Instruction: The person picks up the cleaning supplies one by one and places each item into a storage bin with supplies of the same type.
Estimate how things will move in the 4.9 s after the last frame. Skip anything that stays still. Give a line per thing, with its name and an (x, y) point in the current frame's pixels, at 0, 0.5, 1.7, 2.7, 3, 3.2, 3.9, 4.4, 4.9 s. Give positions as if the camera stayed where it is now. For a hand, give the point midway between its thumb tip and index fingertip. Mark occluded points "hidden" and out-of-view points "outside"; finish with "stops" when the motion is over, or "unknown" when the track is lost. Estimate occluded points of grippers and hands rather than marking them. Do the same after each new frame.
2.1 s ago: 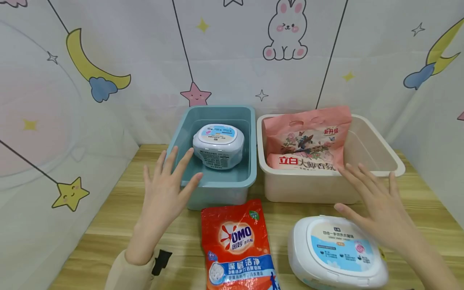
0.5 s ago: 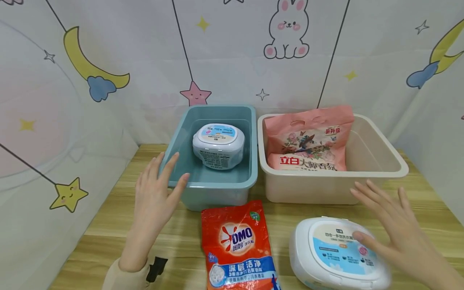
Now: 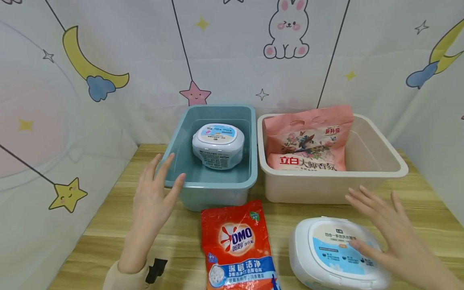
left hand: (176, 165) (167, 165) (158, 169) stops
right hand: (341, 218) (342, 227) (337, 246) (334, 252) (333, 255) (333, 257) (331, 258) (328, 255) (327, 254)

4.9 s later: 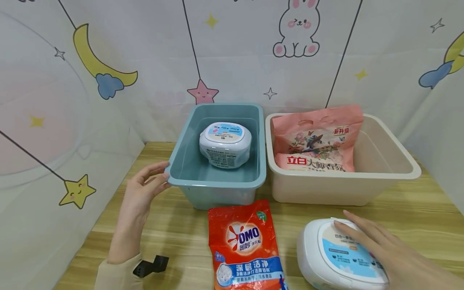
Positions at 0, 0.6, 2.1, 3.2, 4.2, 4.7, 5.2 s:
white laundry pod tub with blue label: (347, 255) (347, 255) (347, 255) (345, 254) (344, 249) (344, 248) (346, 246)
right hand: (336, 256) (336, 257) (334, 257) (335, 256) (334, 250) (335, 248) (338, 245)

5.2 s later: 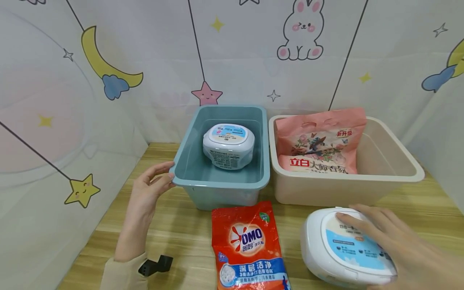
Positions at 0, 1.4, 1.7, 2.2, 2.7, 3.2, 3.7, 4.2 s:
white laundry pod tub with blue label: (349, 247) (345, 240) (343, 238) (339, 233) (336, 228) (335, 225) (331, 220) (330, 216)
right hand: (341, 247) (335, 243) (332, 240) (328, 235) (326, 231) (326, 227) (322, 225) (321, 222)

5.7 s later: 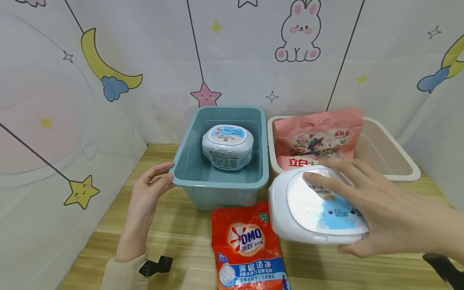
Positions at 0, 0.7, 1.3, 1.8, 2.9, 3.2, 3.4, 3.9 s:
white laundry pod tub with blue label: (319, 205) (316, 197) (308, 190) (302, 186) (294, 173) (289, 169) (285, 164) (277, 157)
right hand: (312, 213) (312, 203) (303, 196) (297, 191) (292, 179) (286, 173) (281, 167) (275, 159)

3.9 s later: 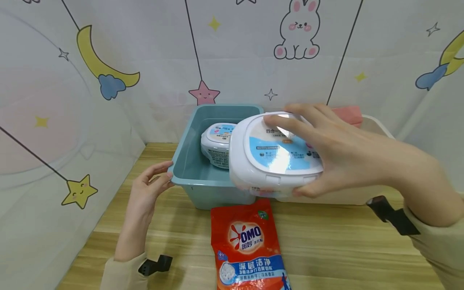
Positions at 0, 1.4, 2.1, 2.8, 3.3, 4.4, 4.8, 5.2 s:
white laundry pod tub with blue label: (277, 155) (258, 143) (247, 141) (234, 145) (223, 146) stops
right hand: (275, 158) (254, 142) (245, 141) (231, 144) (220, 145) (216, 143) stops

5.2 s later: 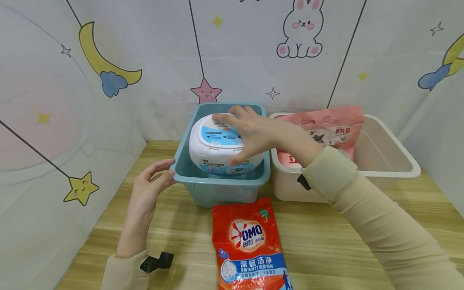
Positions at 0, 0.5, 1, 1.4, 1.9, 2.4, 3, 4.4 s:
white laundry pod tub with blue label: (226, 146) (225, 149) (224, 152) (223, 154) (223, 158) (225, 161) (226, 163) (225, 167)
right hand: (217, 140) (215, 145) (214, 147) (212, 152) (213, 154) (215, 157) (216, 160) (215, 164)

